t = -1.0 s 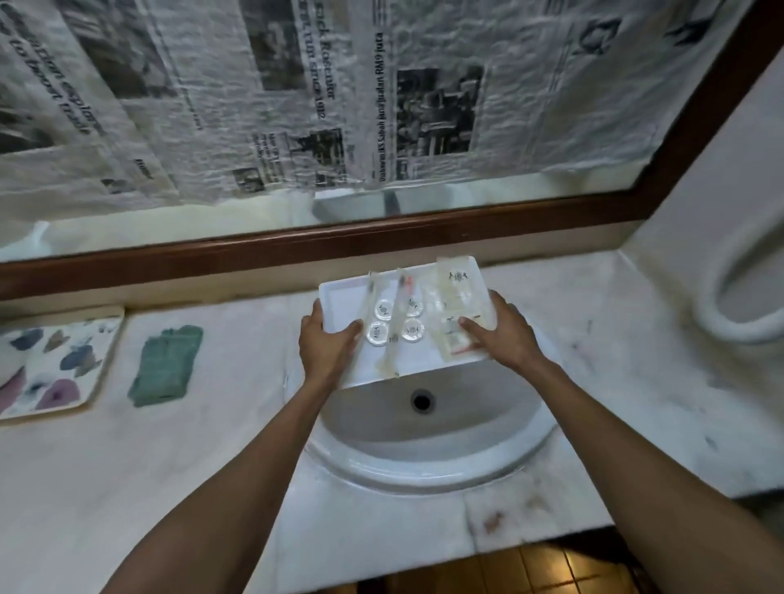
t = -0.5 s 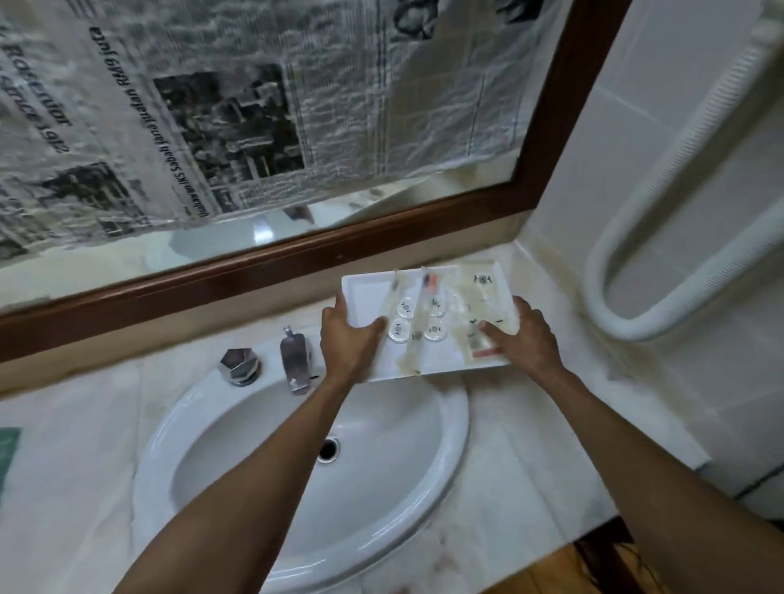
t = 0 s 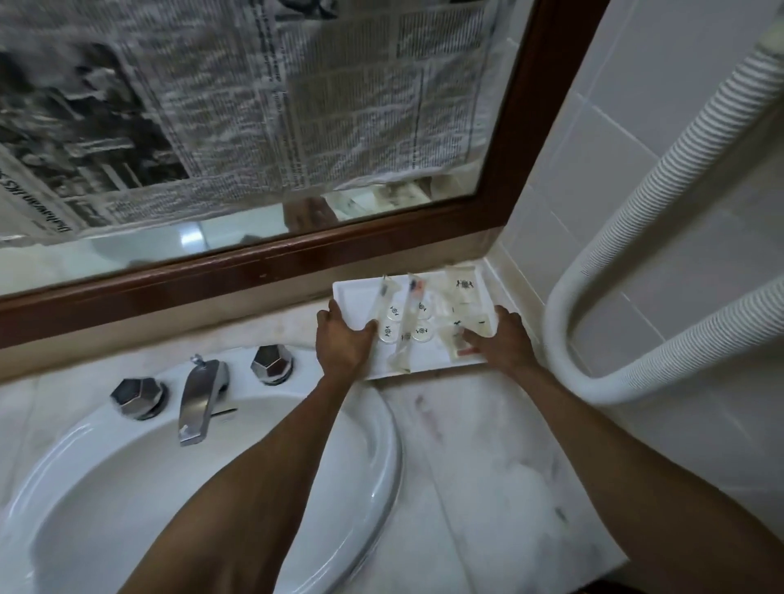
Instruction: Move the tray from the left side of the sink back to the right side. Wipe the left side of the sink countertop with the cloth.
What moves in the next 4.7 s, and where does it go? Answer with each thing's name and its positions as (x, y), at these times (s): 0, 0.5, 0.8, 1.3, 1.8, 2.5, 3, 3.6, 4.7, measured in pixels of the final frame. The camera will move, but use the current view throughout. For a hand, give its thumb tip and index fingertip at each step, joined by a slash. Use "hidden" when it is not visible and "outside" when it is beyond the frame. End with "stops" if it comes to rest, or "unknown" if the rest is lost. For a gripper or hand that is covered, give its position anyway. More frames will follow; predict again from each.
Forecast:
white tray with toiletries: (414, 322) (434, 310) (441, 302) (443, 300) (434, 310) hidden hidden hidden hidden
left hand: (374, 320)/(337, 306) (392, 317)/(356, 310) (399, 311)/(362, 302) (396, 306)/(366, 300) (230, 364)/(235, 341) outside outside outside outside
right hand: (458, 332)/(496, 310) (468, 360)/(505, 293) (480, 346)/(510, 295) (482, 339)/(494, 300) (291, 326)/(305, 294) outside outside outside outside

